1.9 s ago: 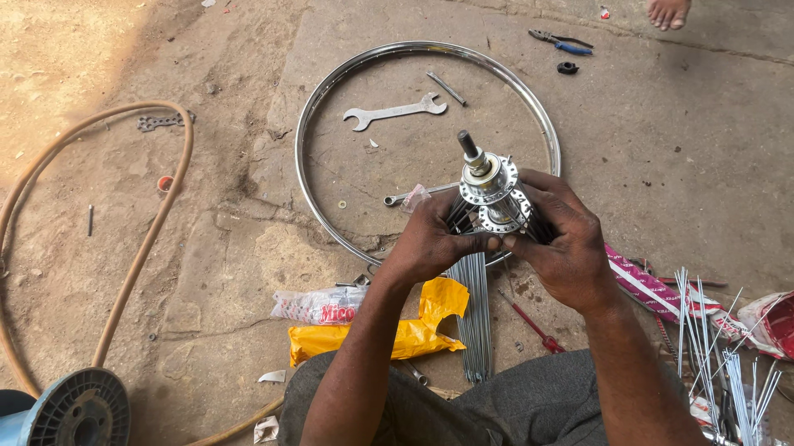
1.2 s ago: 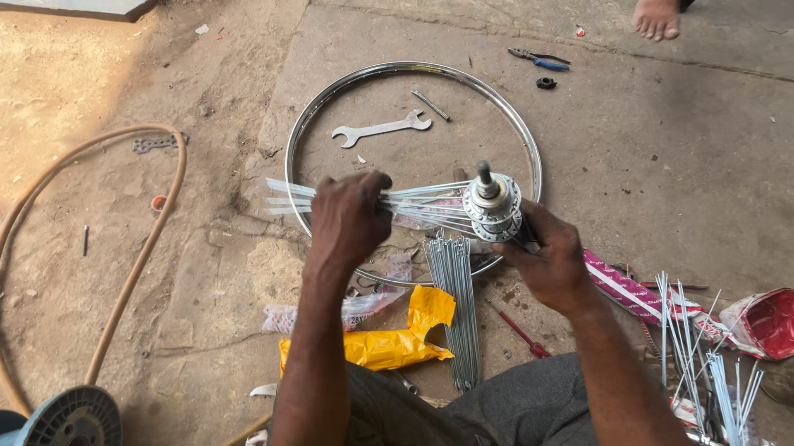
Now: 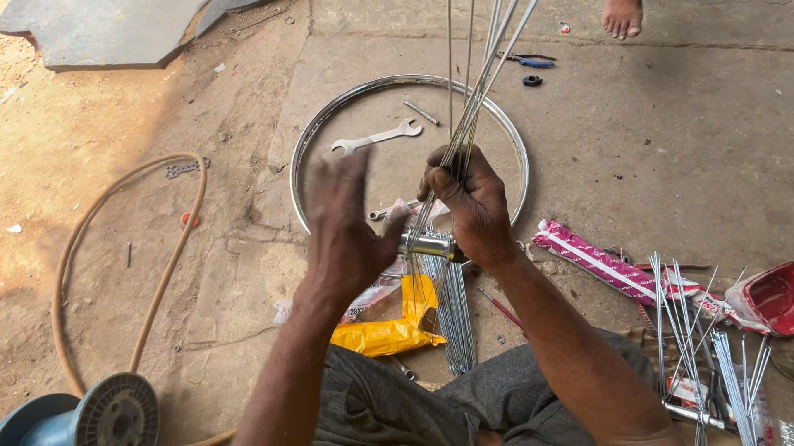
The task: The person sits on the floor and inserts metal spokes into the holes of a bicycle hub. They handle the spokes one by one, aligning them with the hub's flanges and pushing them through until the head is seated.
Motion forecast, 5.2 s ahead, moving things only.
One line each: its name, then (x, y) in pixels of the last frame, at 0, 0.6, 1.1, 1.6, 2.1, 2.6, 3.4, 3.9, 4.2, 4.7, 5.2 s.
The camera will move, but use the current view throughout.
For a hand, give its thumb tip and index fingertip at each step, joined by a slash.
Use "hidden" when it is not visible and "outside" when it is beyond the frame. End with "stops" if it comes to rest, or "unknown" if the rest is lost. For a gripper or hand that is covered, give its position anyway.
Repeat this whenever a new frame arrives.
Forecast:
chrome bicycle hub with spokes: (429, 247) (380, 237) (341, 230) (342, 261) (383, 262) (390, 266) (394, 262) (404, 268) stops
bunch of silver spokes: hidden hidden hidden hidden (451, 262) (459, 239) (467, 257) (550, 225) (562, 238) (588, 233) (543, 234)
left hand: (405, 210)/(366, 140) (399, 217)/(387, 209) (279, 216)/(277, 212) (268, 237)/(280, 242) (339, 229)/(345, 230) (350, 233)/(355, 234) (362, 228)/(362, 229) (370, 226)/(369, 227) (372, 225)/(369, 224) (373, 223)/(373, 224) (366, 224)/(371, 227)
right hand: (436, 173)/(430, 165) (366, 207)/(352, 169) (490, 235)/(490, 232) (455, 272)/(469, 252) (466, 249)/(479, 247) (482, 210)/(478, 218) (482, 270)/(478, 268) (594, 240)/(590, 233) (591, 266)/(588, 255) (585, 257)/(579, 253) (549, 271)/(551, 265)

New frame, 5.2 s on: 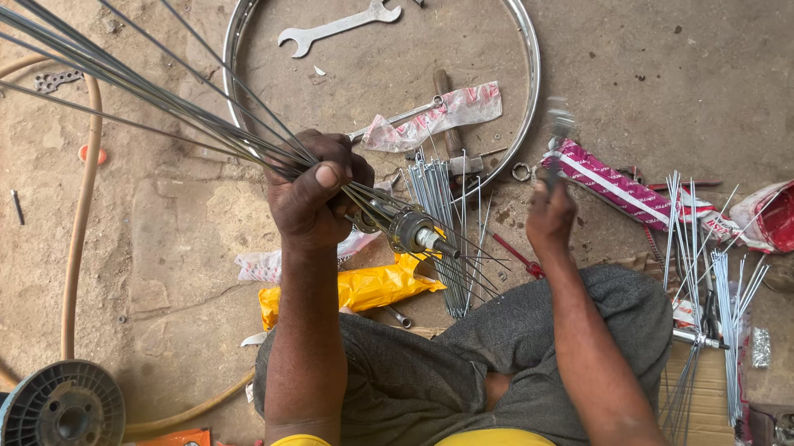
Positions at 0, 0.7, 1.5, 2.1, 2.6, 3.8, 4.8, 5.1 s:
chrome bicycle hub with spokes: (391, 223) (391, 226) (388, 214) (394, 220) (377, 214) (375, 238) (362, 207) (365, 204)
bunch of silver spokes: (553, 161) (491, 195) (554, 170) (510, 183) (544, 157) (489, 287) (462, 226) (418, 240)
left hand: (330, 176)/(337, 176) (331, 173)/(337, 176) (305, 152)/(322, 167) (318, 157)/(333, 172) (299, 161)/(312, 170) (316, 201)/(331, 209) (257, 108)/(290, 140) (262, 106)/(294, 136)
right hand: (540, 191)/(541, 184) (492, 211)/(500, 207) (546, 184)/(549, 189) (514, 193)/(518, 194) (551, 165)/(551, 168) (546, 274)/(536, 243) (567, 200)/(539, 182) (497, 212)/(478, 189)

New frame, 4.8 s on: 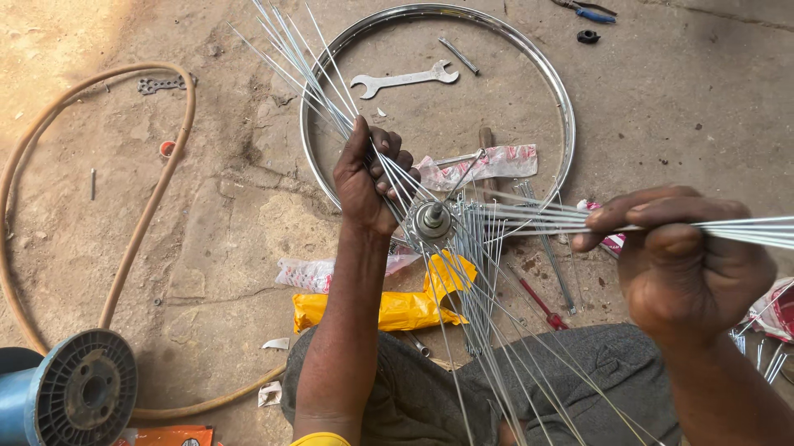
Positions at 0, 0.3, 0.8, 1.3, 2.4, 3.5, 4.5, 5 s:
chrome bicycle hub with spokes: (428, 223) (431, 221) (432, 223) (431, 218) (435, 222) (435, 215) (450, 232) (458, 240)
bunch of silver spokes: (645, 223) (620, 225) (606, 209) (612, 199) (611, 192) (589, 142) (604, 216) (632, 255)
left hand: (352, 119)/(377, 152) (356, 118)/(381, 149) (364, 117)/(386, 149) (359, 116)/(381, 148) (360, 117)/(388, 146) (356, 112)/(382, 143) (380, 158)/(406, 182) (405, 171)/(427, 190)
right hand: (671, 233)/(636, 216) (606, 234)/(581, 214) (574, 228)/(552, 207) (613, 211)/(579, 194) (607, 206)/(573, 189) (553, 158)/(533, 159) (549, 229)/(532, 211) (619, 262)/(596, 238)

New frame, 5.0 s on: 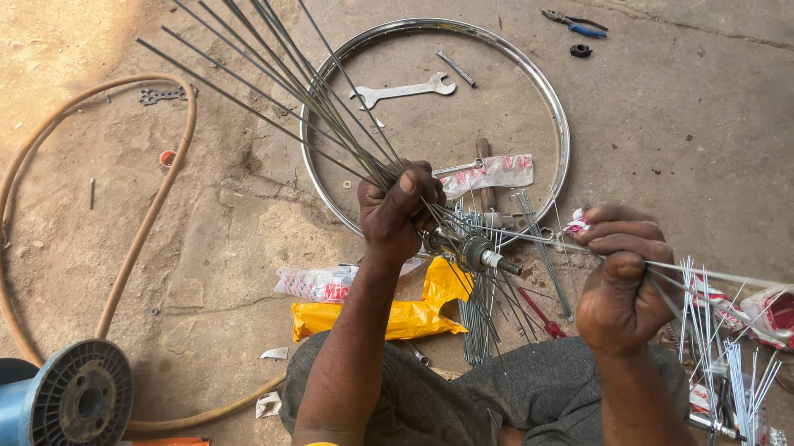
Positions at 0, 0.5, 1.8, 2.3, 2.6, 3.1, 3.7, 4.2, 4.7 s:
chrome bicycle hub with spokes: (459, 247) (459, 260) (442, 213) (445, 211) stops
bunch of silver spokes: (627, 259) (610, 221) (635, 231) (638, 240) (630, 240) (616, 239) (616, 238) (613, 231) (604, 206)
left hand: (407, 181)/(428, 199) (397, 175)/(418, 201) (325, 152)/(364, 170) (335, 149)/(372, 166) stops
right hand: (615, 266)/(592, 243) (583, 226)/(552, 210) (682, 249)/(660, 234) (672, 255)/(660, 234) (647, 238)/(641, 220) (621, 240)/(621, 219) (612, 243)/(609, 218) (609, 226)/(612, 207) (589, 209)/(578, 195)

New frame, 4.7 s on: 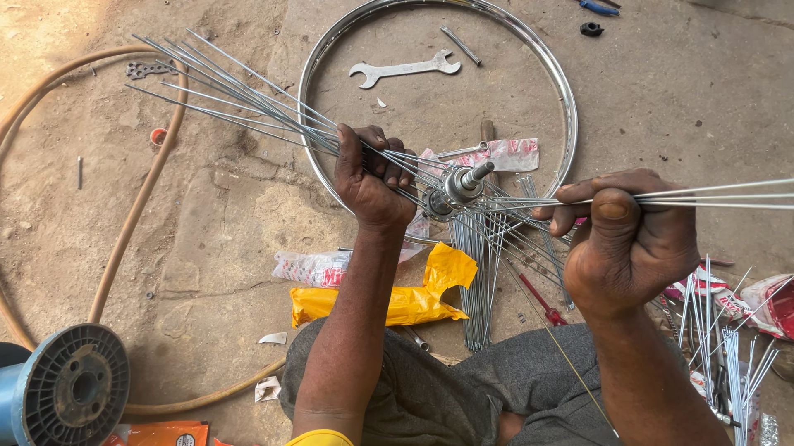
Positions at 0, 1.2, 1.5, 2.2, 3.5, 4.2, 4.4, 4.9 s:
chrome bicycle hub with spokes: (452, 192) (453, 187) (452, 188) (457, 190) (428, 204) (416, 194) (407, 181) (401, 182)
bunch of silver spokes: (627, 198) (595, 208) (633, 241) (636, 212) hidden hidden hidden hidden
left hand: (333, 132)/(374, 147) (330, 132)/(371, 146) (330, 134)/(369, 150) (335, 133)/(376, 150) (298, 137)/(349, 159) (311, 152)/(320, 156) (308, 148)/(307, 148) (284, 148)/(307, 151)
right hand: (612, 201)/(598, 185) (559, 214)/(563, 200) (739, 267)/(705, 237) (555, 216)/(543, 201) (553, 257)/(544, 247) (438, 215)/(448, 185) (445, 198)/(448, 178) (435, 239)/(445, 199)

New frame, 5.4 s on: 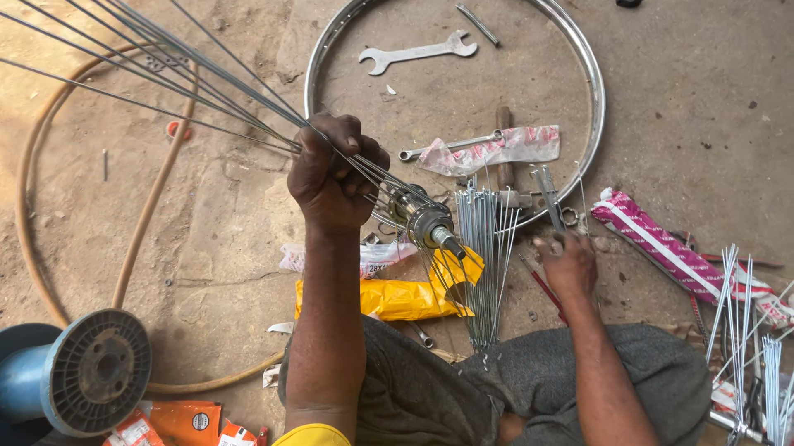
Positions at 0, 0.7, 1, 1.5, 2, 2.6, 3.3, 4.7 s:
chrome bicycle hub with spokes: (419, 217) (442, 216) (439, 215) (439, 218) (439, 219) (434, 196) (429, 192) (442, 187)
small bunch of silver spokes: (557, 223) (559, 219) (560, 218) (565, 215) (591, 216) (618, 341) (577, 322) (499, 226)
left hand: (295, 138)/(342, 156) (326, 138)/(369, 161) (323, 136)/(366, 158) (322, 137)/(366, 157) (324, 134)/(368, 151) (294, 131)/(343, 140) (278, 141)/(333, 148) (308, 132)/(353, 138)
right hand: (540, 247)/(558, 240) (553, 227)/(558, 224) (551, 221)/(560, 217) (560, 216)/(564, 217) (582, 209)/(574, 210) (627, 340)/(613, 312) (555, 296)/(548, 269) (480, 229)/(481, 214)

